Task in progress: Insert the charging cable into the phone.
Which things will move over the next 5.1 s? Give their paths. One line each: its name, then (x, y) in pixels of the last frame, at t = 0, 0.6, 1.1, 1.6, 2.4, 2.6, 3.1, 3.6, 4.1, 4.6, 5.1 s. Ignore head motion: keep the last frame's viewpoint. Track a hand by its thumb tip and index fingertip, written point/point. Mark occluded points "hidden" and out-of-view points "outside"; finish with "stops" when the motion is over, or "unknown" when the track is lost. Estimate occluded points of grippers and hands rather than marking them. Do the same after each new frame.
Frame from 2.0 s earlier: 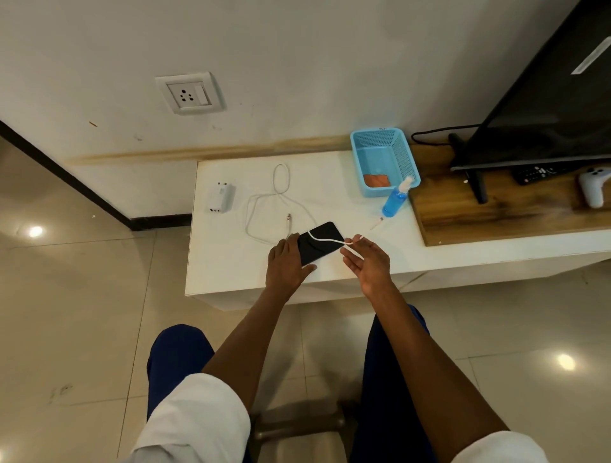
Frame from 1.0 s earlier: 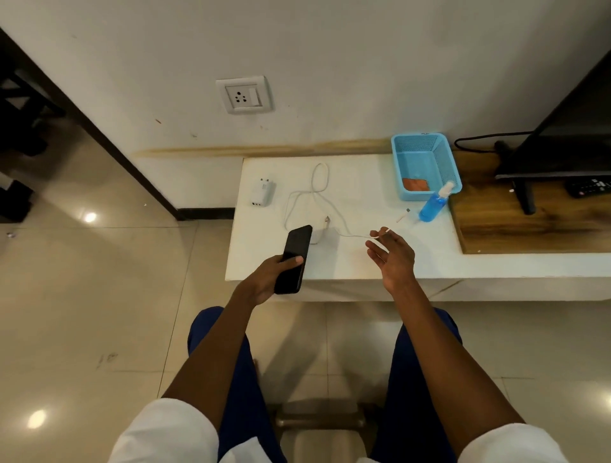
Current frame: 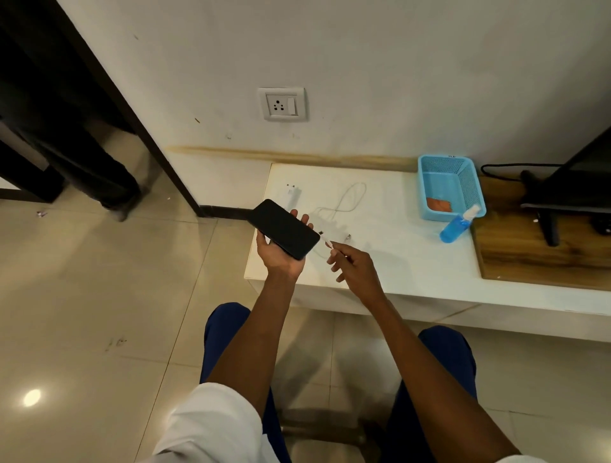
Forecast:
black smartphone: (284, 229) (279, 227) (282, 227) (281, 229) (295, 226) (299, 227) (294, 230) (298, 231) (297, 231) (300, 231) (302, 230)
left hand: (266, 223)/(289, 213) (261, 222)/(284, 208) (262, 223)/(284, 207) (262, 224)/(283, 208) (273, 226)/(297, 211) (280, 222)/(302, 213) (264, 227)/(297, 214) (271, 228)/(300, 215) (269, 227)/(296, 215) (273, 227)/(300, 216) (276, 224)/(304, 215)
right hand: (334, 251)/(327, 244) (333, 241)/(321, 248) (325, 241)/(321, 259) (326, 243)/(323, 261) (334, 248)/(325, 258) (335, 252)/(334, 254) (333, 256)/(336, 251) (337, 254)/(342, 252) (336, 256)/(342, 246) (336, 253)/(340, 250) (342, 246)/(345, 241)

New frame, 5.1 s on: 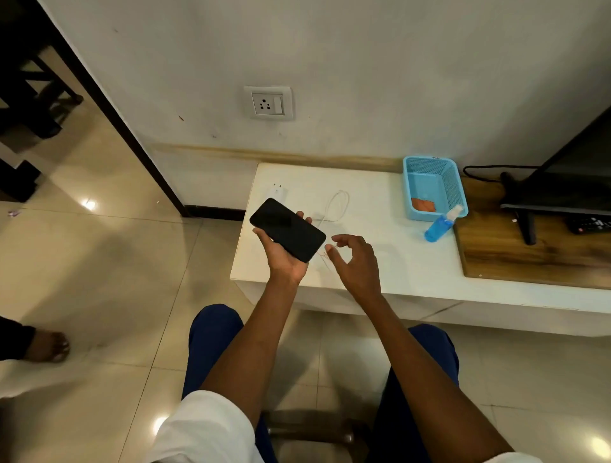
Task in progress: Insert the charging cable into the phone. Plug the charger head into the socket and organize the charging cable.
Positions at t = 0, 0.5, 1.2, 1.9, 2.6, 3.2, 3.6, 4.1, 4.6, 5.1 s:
black smartphone: (288, 230) (315, 222) (361, 232) (350, 231) stops
white charging cable: (326, 220) (341, 210) (329, 219) (319, 219) (312, 219) (307, 219) (307, 218) (308, 217) (306, 220) (300, 226)
white charger head: (275, 193) (275, 193) (275, 193) (275, 193) (275, 193) (275, 193) (275, 193) (275, 193) (252, 203) (233, 225)
left hand: (262, 224)/(290, 215) (291, 211)/(318, 211) (319, 265)/(314, 266) (288, 242)/(285, 242) (282, 243)/(282, 246) (262, 240)/(264, 241) (254, 225)/(256, 228) (279, 198)/(262, 197) (254, 202)/(257, 205) (233, 224)/(242, 223)
right hand: (328, 246)/(331, 241) (345, 231)/(336, 227) (381, 249)/(378, 244) (360, 242)/(363, 246) (339, 249)/(367, 243) (279, 221)/(274, 228) (292, 223)/(286, 225) (301, 236)/(295, 238) (298, 231)/(296, 235) (269, 238)/(271, 234)

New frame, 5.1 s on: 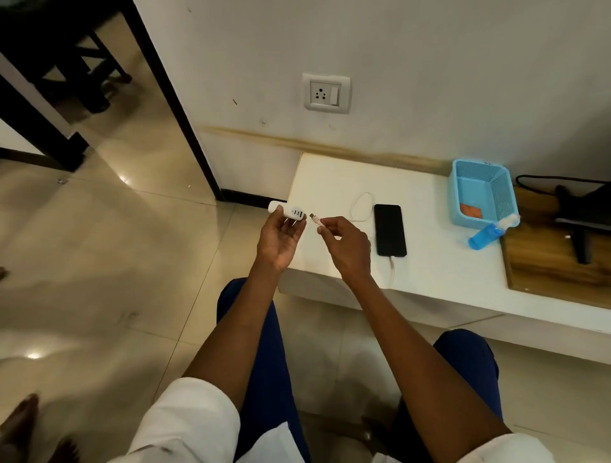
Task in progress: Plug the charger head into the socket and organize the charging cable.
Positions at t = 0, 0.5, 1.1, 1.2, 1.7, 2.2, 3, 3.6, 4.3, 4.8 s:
white charging cable: (353, 219) (348, 205) (344, 205) (345, 206) (327, 223) (333, 247) (331, 227) (332, 225) stops
white charger head: (286, 211) (296, 210) (294, 213) (294, 213) (298, 213) (283, 206) (314, 150) (318, 115) (319, 107) (320, 106)
left hand: (285, 209)/(292, 211) (292, 207)/(301, 208) (292, 210)/(302, 212) (293, 210)/(302, 212) (299, 209)/(305, 212) (291, 203)/(293, 204) (318, 153)/(316, 158) (318, 118)/(314, 118) (319, 105)/(313, 111) (318, 102)/(314, 108)
right hand: (321, 227)/(322, 223) (324, 217)/(324, 216) (320, 222)/(323, 224) (319, 222)/(323, 224) (321, 220)/(325, 224) (325, 207)/(323, 205) (348, 197)/(342, 199) (346, 168)/(340, 171) (338, 174)/(332, 177) (346, 173)/(338, 175)

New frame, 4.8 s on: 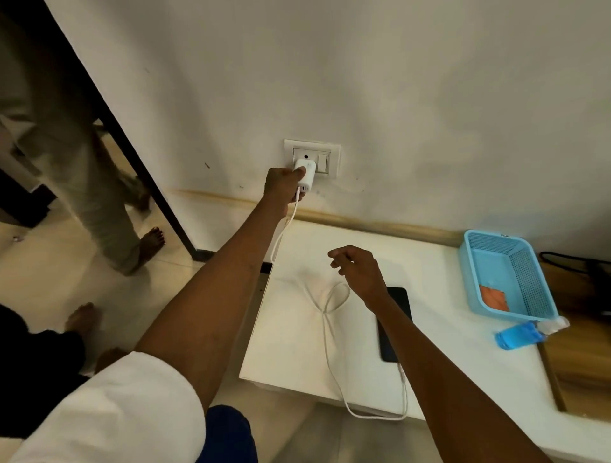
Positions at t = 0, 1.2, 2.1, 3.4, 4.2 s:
black smartphone: (395, 323) (395, 323) (395, 323) (390, 317) (371, 290)
white charging cable: (324, 311) (325, 313) (325, 313) (325, 310) (312, 241)
left hand: (303, 170)/(298, 175) (305, 310)/(303, 299) (335, 413)/(341, 397) (374, 311)/(371, 317) (359, 317)/(336, 274)
right hand: (338, 256)/(328, 258) (337, 214)/(325, 177) (415, 428)/(407, 408) (408, 343)/(403, 335) (388, 313)/(406, 272)

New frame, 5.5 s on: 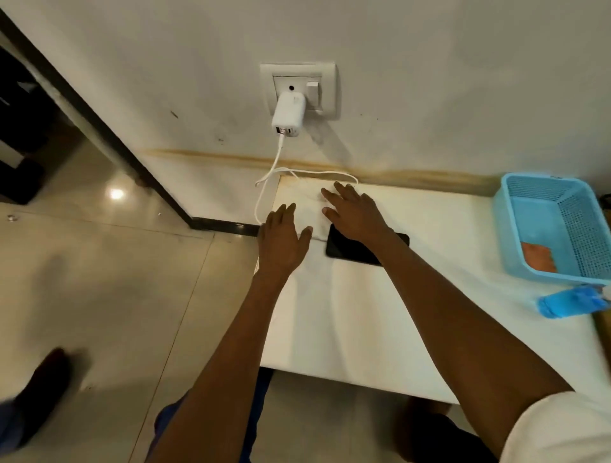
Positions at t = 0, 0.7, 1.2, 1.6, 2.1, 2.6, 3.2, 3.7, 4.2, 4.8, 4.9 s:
black smartphone: (363, 247) (366, 245) (367, 245) (365, 244) (361, 227) stops
white charging cable: (286, 172) (320, 183) (329, 182) (329, 182) (329, 182) (307, 170) (316, 175) (330, 183) (334, 176) stops
left hand: (308, 225)/(289, 203) (339, 261)/(326, 222) (336, 258)/(326, 220) (334, 255)/(324, 221) (331, 237)/(321, 212) (288, 195)/(268, 185) (300, 187)/(281, 178) (301, 180)/(293, 188) (298, 183)/(295, 184) (291, 225)/(278, 208) (292, 225)/(282, 208)
right hand: (328, 208)/(326, 190) (391, 221)/(387, 206) (380, 256)/(389, 215) (393, 268)/(410, 229) (387, 245)/(406, 211) (333, 195)/(339, 177) (344, 196)/(349, 181) (363, 203)/(370, 183) (395, 201)/(390, 187) (412, 217)/(402, 204) (411, 216)/(403, 201)

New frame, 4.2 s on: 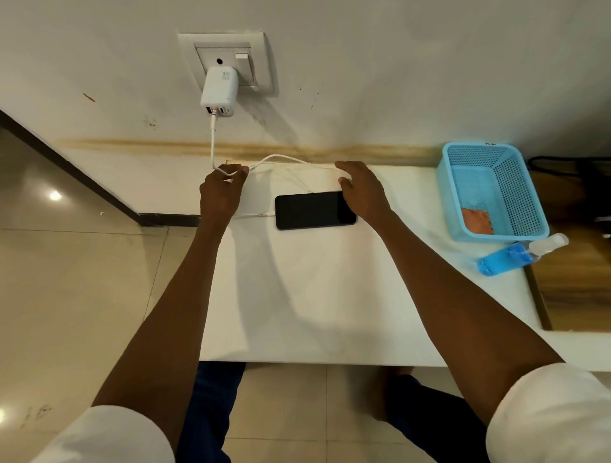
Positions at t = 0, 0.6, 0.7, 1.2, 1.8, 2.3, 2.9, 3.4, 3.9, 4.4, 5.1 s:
white charging cable: (278, 158) (278, 161) (279, 159) (276, 159) (271, 159) (273, 158) (273, 157) (270, 156) (245, 160) (264, 159) (279, 164)
left hand: (242, 167)/(241, 169) (241, 212)/(226, 195) (242, 213)/(230, 195) (242, 216)/(231, 193) (244, 230)/(229, 208) (255, 212)/(256, 211) (254, 209)/(257, 208) (250, 217)/(245, 204) (228, 216)/(218, 205) (245, 219)/(239, 208) (367, 292)/(361, 266)
right hand: (345, 178)/(339, 164) (362, 193)/(352, 181) (362, 192)/(353, 178) (353, 195)/(358, 175) (332, 231)/(347, 187) (347, 230)/(355, 193) (344, 229)/(353, 193) (328, 229)/(343, 195) (265, 180)/(259, 155) (302, 183)/(297, 166) (470, 278)/(460, 279)

